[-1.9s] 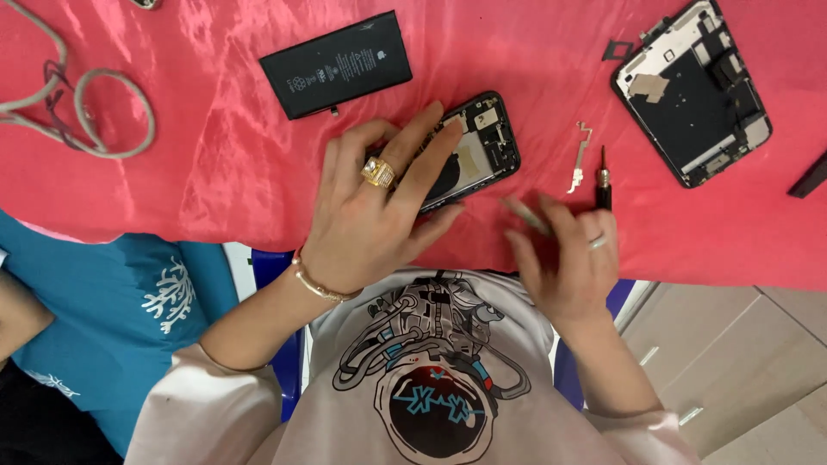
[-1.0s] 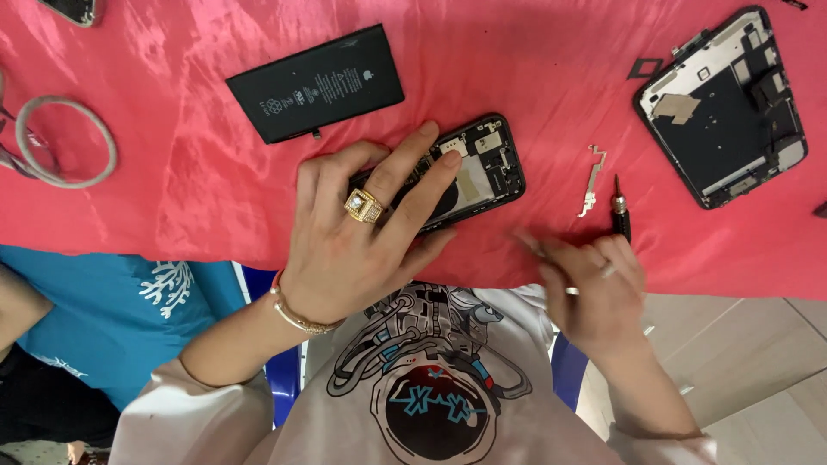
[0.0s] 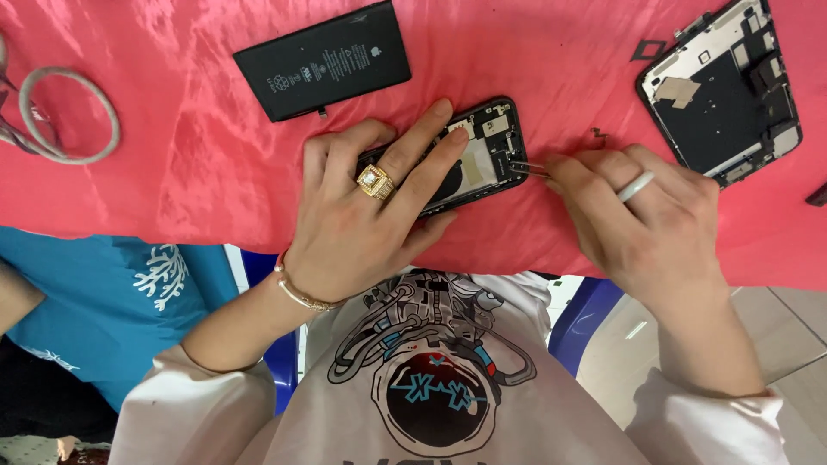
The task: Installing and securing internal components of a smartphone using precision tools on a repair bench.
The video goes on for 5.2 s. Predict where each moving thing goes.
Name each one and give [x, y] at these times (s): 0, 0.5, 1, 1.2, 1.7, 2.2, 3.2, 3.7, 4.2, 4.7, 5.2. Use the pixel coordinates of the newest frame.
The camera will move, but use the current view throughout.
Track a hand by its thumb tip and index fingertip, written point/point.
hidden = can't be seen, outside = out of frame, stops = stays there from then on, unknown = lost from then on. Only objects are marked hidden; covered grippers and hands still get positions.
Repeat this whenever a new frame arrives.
open smartphone chassis: [438, 161] [439, 161] [440, 163] [441, 163] [441, 163] [443, 165] [436, 179] stops
metal tweezers: [548, 173] [544, 164] [540, 166] [542, 165] [544, 167] [564, 169] [574, 192] [551, 193] [534, 187] stops
left hand: [453, 195]/[457, 133] [456, 193]/[457, 134] [451, 193]/[454, 133] [455, 193]/[456, 131] [453, 193]/[456, 136] [448, 192]/[459, 138] [453, 215]/[453, 142] [452, 211]/[450, 142] [444, 209]/[446, 143] [434, 215]/[446, 143] [442, 215]/[447, 146]
right hand: [557, 158]/[555, 162] [572, 148]/[552, 157] [583, 144]/[549, 154] [577, 148]/[550, 153] [551, 152]/[553, 156] [569, 165]/[578, 157] [568, 195]/[586, 184] [546, 189]/[564, 184] [548, 168]/[543, 181] [564, 170]/[542, 180] [552, 174]/[544, 184]

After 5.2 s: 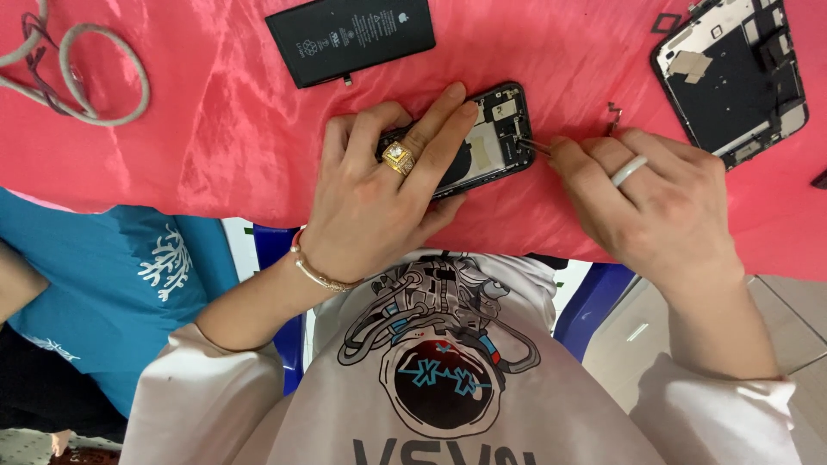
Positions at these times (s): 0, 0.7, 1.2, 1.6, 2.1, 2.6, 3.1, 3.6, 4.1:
metal tweezers: [552, 151] [552, 154] [549, 150] [562, 213] [554, 258] [561, 263] [574, 267] [567, 266] [561, 250]
left hand: [458, 186]/[469, 109] [456, 187]/[467, 110] [458, 183]/[467, 109] [493, 208]/[500, 174] [513, 252]/[529, 239] [522, 252]/[528, 241] [525, 260]/[537, 245] [521, 252]/[534, 245] [521, 238]/[534, 229]
right hand: [569, 139]/[561, 149] [554, 141]/[563, 150] [561, 134]/[563, 150] [567, 206]/[573, 209] [565, 257]/[569, 251] [577, 259]/[573, 259] [573, 264]/[590, 261] [587, 267]/[587, 260] [592, 252]/[578, 242]

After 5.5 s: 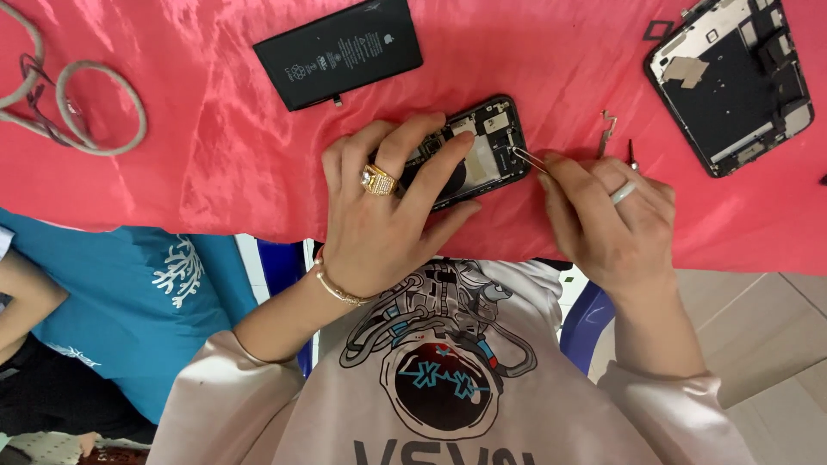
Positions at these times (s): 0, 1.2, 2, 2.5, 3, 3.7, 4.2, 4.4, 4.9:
open smartphone chassis: [446, 156] [446, 158] [446, 178] [475, 133] [468, 120] [457, 108] [454, 110] [454, 113] [450, 117]
metal tweezers: [544, 169] [565, 212] [570, 203] stops
black precision screwdriver: [634, 168] [634, 168] [644, 197] [717, 214] [639, 152] [630, 149] [620, 151] [612, 150] [594, 140]
left hand: [479, 190]/[464, 137] [484, 194]/[468, 140] [467, 224]/[479, 174] [492, 185]/[513, 116] [534, 168]/[521, 82] [565, 121]/[544, 49] [559, 122]/[544, 57] [552, 120]/[541, 61] [537, 132]/[528, 66]
right hand: [545, 166]/[549, 157] [562, 208]/[580, 204] [655, 224]/[674, 224] [753, 243]/[750, 217] [635, 168]/[636, 144] [618, 139]/[622, 126] [606, 146]/[614, 128] [606, 152]/[610, 127] [578, 160]/[616, 163]

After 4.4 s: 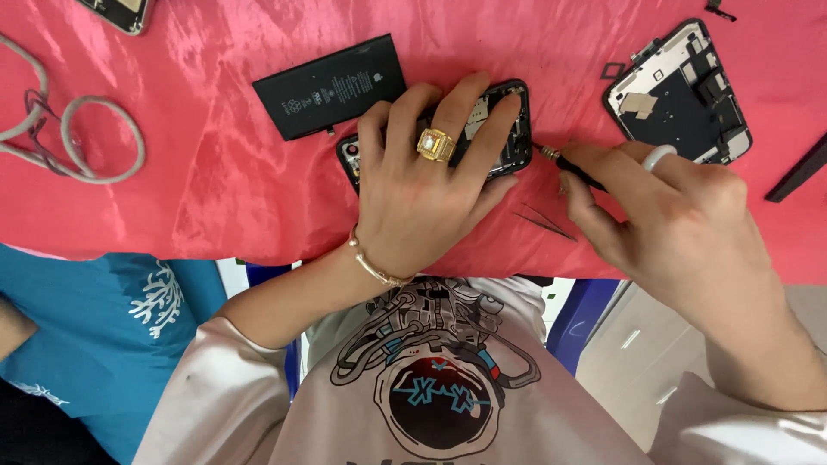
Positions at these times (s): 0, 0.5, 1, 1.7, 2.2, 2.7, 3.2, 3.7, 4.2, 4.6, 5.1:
open smartphone chassis: [435, 142] [428, 149] stops
black precision screwdriver: [580, 174] [559, 169] [557, 167] [560, 161] stops
left hand: [524, 149]/[512, 99] [511, 159]/[500, 103] [508, 171]/[497, 104] [498, 147]/[507, 146] [513, 159]/[503, 140] [509, 154]/[507, 146] [508, 157]/[501, 141] [508, 157]/[501, 142] [507, 157]/[498, 139] stops
right hand: [573, 176]/[575, 155] [550, 184]/[582, 186] [549, 176]/[578, 177] [552, 164]/[585, 180] [556, 165]/[582, 176] [554, 165]/[591, 183] [553, 165]/[602, 193] [551, 167]/[587, 181] [548, 163]/[593, 186] [550, 163]/[597, 189] [553, 164]/[594, 196]

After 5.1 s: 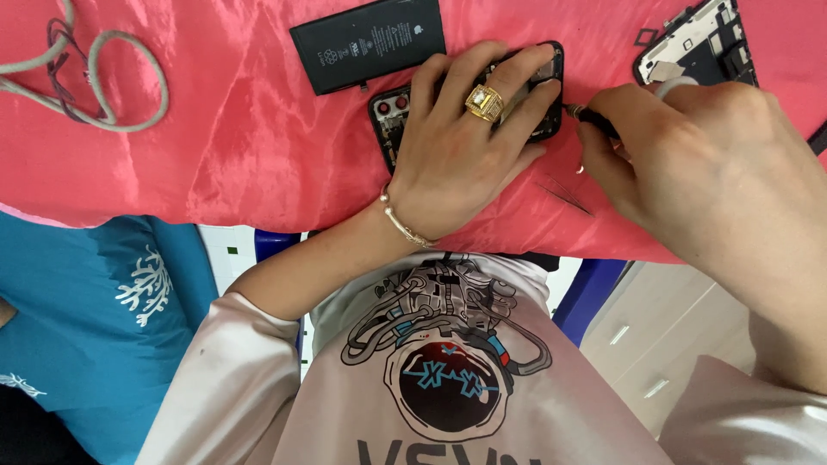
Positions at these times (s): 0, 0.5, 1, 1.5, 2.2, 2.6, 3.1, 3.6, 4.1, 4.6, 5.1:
open smartphone chassis: [468, 108] [473, 105] [488, 97] [496, 95] [488, 98] [479, 97] [479, 98] [479, 99] [480, 98] [480, 108] [480, 108]
metal tweezers: [566, 198] [566, 198] [566, 198] [566, 198] [593, 166] [582, 146] [576, 143] [577, 144] [592, 147] [600, 200] [589, 240]
black precision screwdriver: [597, 120] [634, 148] [636, 143] [637, 146] [628, 130] stops
left hand: [545, 122]/[548, 88] [549, 133]/[559, 83] [575, 134]/[568, 70] [577, 135]/[570, 75] [573, 182]/[570, 75] [540, 182]/[558, 66] [540, 183]/[558, 65] [535, 183]/[558, 66] [551, 184]/[557, 68] [594, 226]/[612, 201] [603, 281]/[604, 265]
right hand: [600, 120]/[643, 151] [619, 139]/[624, 122] [661, 134]/[664, 123] [663, 136]/[677, 111] [623, 164]/[635, 155] [598, 129]/[608, 120] [596, 124]/[602, 119] [595, 122]/[604, 121] [612, 128]/[614, 129] [622, 214]/[620, 206] [628, 278]/[638, 260]

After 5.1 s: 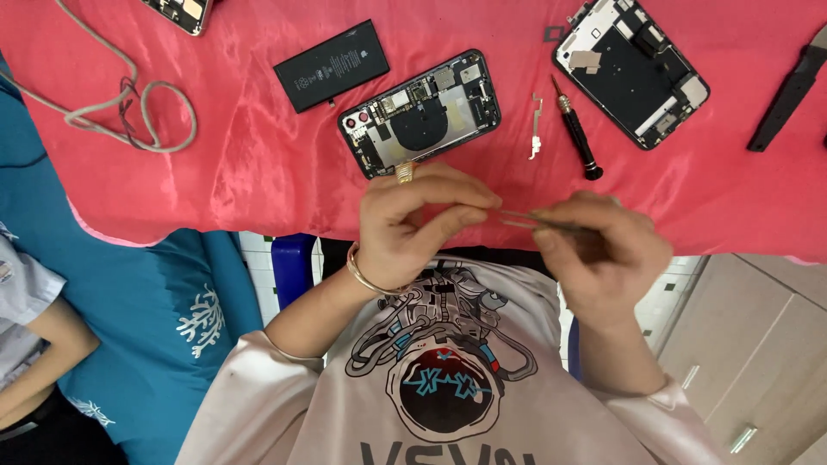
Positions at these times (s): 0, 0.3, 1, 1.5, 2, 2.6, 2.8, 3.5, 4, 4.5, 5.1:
open smartphone chassis: [420, 115] [420, 115] [420, 115] [426, 111] [448, 138] [466, 162] stops
metal tweezers: [545, 223] [540, 250] [528, 239] [540, 158] [526, 111] [514, 103] [512, 101] [499, 104] [499, 101] [501, 101] [495, 104]
left hand: [486, 214]/[488, 203] [490, 231]/[494, 223] [491, 227]/[496, 215] [468, 140]/[453, 86] [472, 148]/[441, 82] [455, 160]/[421, 94] [455, 158]/[424, 96] [451, 156]/[423, 97] stops
right hand: [538, 227]/[549, 213] [530, 246]/[540, 242] [523, 234]/[531, 236] [530, 161]/[534, 155] [518, 115]/[518, 118] [509, 110]/[508, 113] [506, 108]/[508, 111] [501, 115]/[504, 112] [500, 112]/[503, 109] [505, 110]/[508, 113] [495, 114]/[502, 111]

